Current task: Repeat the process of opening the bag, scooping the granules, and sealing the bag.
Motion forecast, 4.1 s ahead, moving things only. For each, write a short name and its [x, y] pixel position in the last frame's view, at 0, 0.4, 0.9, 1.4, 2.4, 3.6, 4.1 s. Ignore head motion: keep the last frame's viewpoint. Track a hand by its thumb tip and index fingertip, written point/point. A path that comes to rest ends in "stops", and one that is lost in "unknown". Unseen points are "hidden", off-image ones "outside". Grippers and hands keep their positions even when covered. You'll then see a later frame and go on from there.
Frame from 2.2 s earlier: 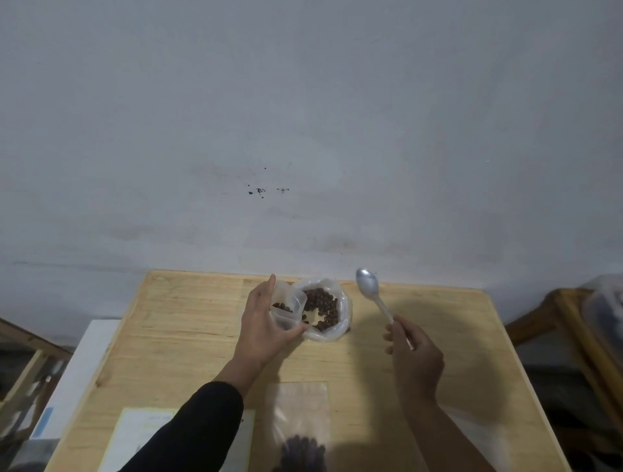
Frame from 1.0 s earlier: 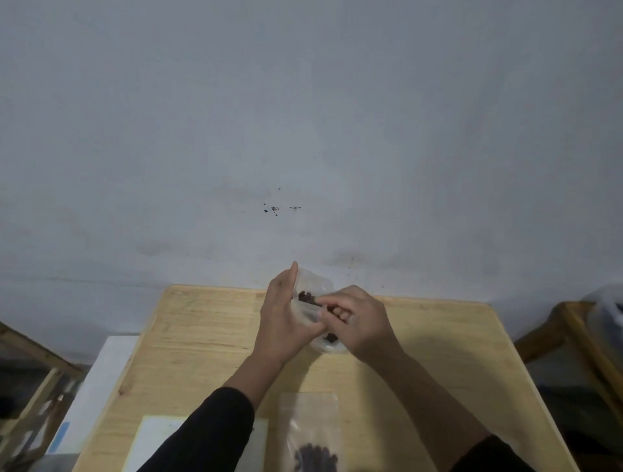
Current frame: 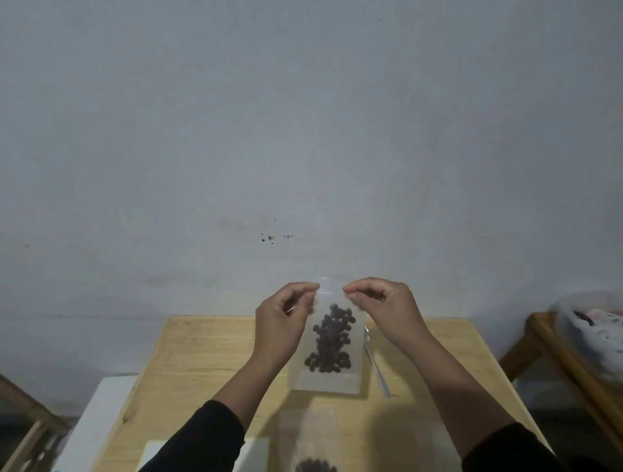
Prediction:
clear zip pouch: [331, 337] [334, 335] [326, 343] [311, 453] stops
clear zip pouch: [435, 448] [435, 448] [435, 448] [435, 448] outside [459, 459] [374, 326]
left hand: [312, 293]/[319, 287] [318, 301]/[324, 296] [319, 299]/[320, 299] [292, 403]/[292, 390] [420, 430]/[403, 411] [424, 418]/[405, 397] [339, 293]/[335, 289]
right hand: [348, 294]/[344, 291] [344, 295]/[338, 295] [326, 306]/[324, 303] [319, 422]/[318, 416] [474, 446]/[477, 435] [466, 420]/[464, 410] [383, 311]/[383, 301]

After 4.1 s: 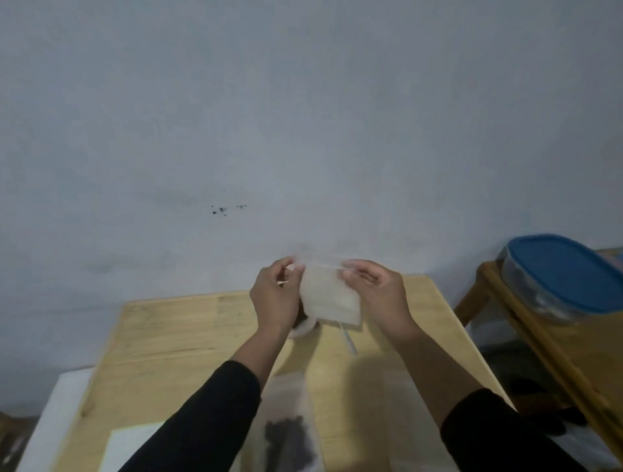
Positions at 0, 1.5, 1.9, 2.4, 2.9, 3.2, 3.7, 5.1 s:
metal spoon: [345, 333] [345, 333] [345, 333] [345, 333] [345, 333] [340, 322] [334, 307] [307, 301]
clear zip pouch: [328, 290] [259, 268] [263, 271] [241, 276] [238, 276] [242, 262] [257, 249] [238, 270]
left hand: [298, 262]/[295, 258] [271, 275]/[269, 278] [260, 282]/[263, 259] [293, 319]/[254, 244] [272, 315]/[254, 264] [269, 316]/[241, 268] [264, 325]/[229, 283] [276, 331]/[238, 293]
right hand: [343, 275]/[342, 265] [276, 286]/[275, 287] [298, 273]/[287, 271] [276, 279]/[263, 274] [283, 285]/[271, 281] [299, 292]/[297, 283] [340, 332]/[339, 335] [324, 298]/[320, 301]

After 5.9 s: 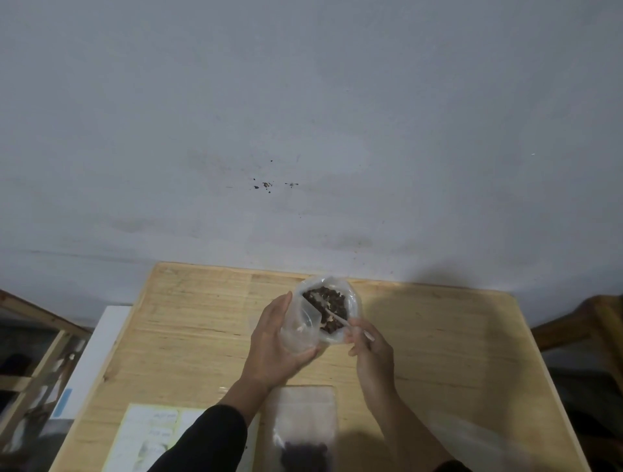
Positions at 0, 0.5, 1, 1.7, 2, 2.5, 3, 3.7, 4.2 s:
metal spoon: [337, 317] [353, 320] [343, 317] [350, 325] [344, 337] [358, 308] [332, 311] [341, 298] [323, 314]
clear zip pouch: [300, 322] [294, 319] [294, 313] [300, 320] [302, 316] [295, 312] [290, 312] [296, 312] [298, 309]
left hand: [326, 345]/[290, 289] [322, 343]/[282, 286] [320, 333]/[279, 278] [325, 342]/[291, 288] [327, 337]/[292, 284] [319, 334]/[280, 279] [317, 333]/[274, 279] [320, 334]/[283, 281] [322, 331]/[287, 280]
right hand: [356, 328]/[348, 319] [377, 326]/[367, 319] [376, 308]/[363, 309] [374, 333]/[363, 327] [363, 336]/[353, 332] [392, 309]/[380, 304] [368, 311]/[357, 303] [364, 318]/[356, 309] [347, 324]/[340, 322]

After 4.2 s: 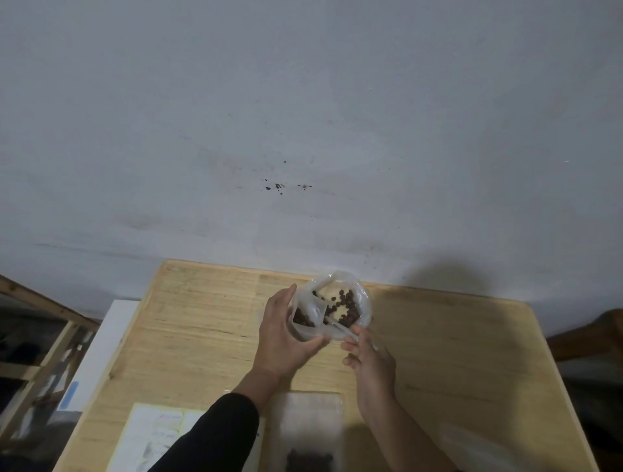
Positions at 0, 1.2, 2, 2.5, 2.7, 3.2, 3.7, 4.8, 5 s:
metal spoon: [336, 325] [337, 386] [421, 345] [417, 395] stops
clear zip pouch: [307, 313] [304, 324] [316, 325] [316, 326] [320, 329] [329, 362] [336, 399] [352, 412] [353, 430]
left hand: [331, 337]/[296, 284] [335, 335]/[290, 276] [337, 342]/[293, 280] [339, 343]/[295, 279] [346, 345]/[301, 276] [355, 357]/[311, 272] [310, 292]/[307, 297] [335, 306]/[339, 308] [344, 315]/[345, 319]
right hand: [357, 331]/[349, 328] [374, 346]/[362, 328] [419, 360]/[415, 357] [410, 359]/[408, 362] [386, 327]/[382, 331] [360, 323]/[347, 325] [395, 300]/[382, 273] [362, 311]/[364, 308] [353, 315]/[354, 314]

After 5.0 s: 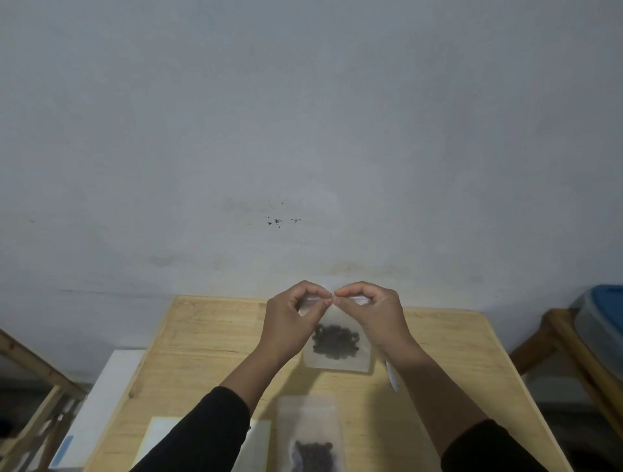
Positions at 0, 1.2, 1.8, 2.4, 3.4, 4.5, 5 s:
clear zip pouch: [337, 334] [307, 465] [310, 446] stops
clear zip pouch: [482, 462] [482, 462] [482, 462] outside [378, 329] [333, 301] [332, 301]
left hand: [329, 298]/[330, 298] [291, 419]/[290, 402] [352, 376]/[348, 356] [446, 457]/[437, 414] [359, 287]/[358, 283] [332, 291]/[334, 293] [327, 295]/[323, 300]
right hand: [335, 296]/[336, 295] [320, 419]/[319, 405] [387, 441]/[393, 409] outside [386, 308]/[385, 294] [344, 293]/[343, 273] [338, 301]/[334, 296]

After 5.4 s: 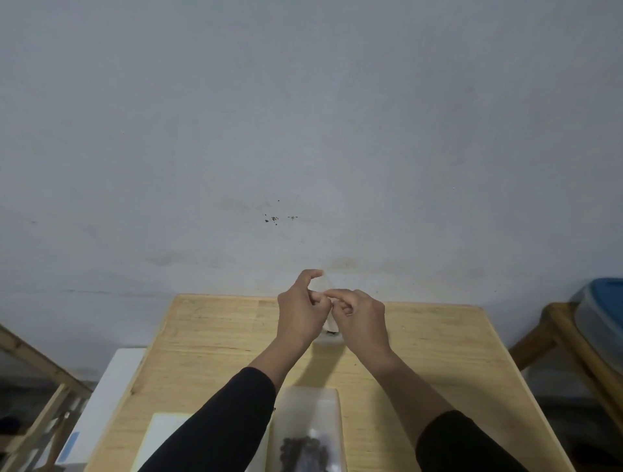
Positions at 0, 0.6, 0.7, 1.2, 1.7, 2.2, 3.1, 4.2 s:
metal spoon: [379, 322] [379, 322] [379, 322] [379, 322] [379, 322] [382, 332] [362, 317] [341, 307]
clear zip pouch: [328, 300] [316, 304] [314, 304] [305, 308] [301, 308] [295, 309] [288, 315] [292, 320]
left hand: [320, 297]/[322, 273] [334, 340]/[312, 267] [333, 339]/[308, 265] [312, 333]/[303, 278] [312, 329]/[292, 279] [304, 332]/[276, 286] [300, 336]/[270, 292] [305, 341]/[276, 297]
right hand: [337, 302]/[324, 293] [331, 298]/[315, 287] [326, 300]/[310, 290] [327, 305]/[303, 295] [323, 299]/[310, 291] [383, 360]/[385, 362] [366, 334]/[362, 326] [356, 311]/[351, 302]

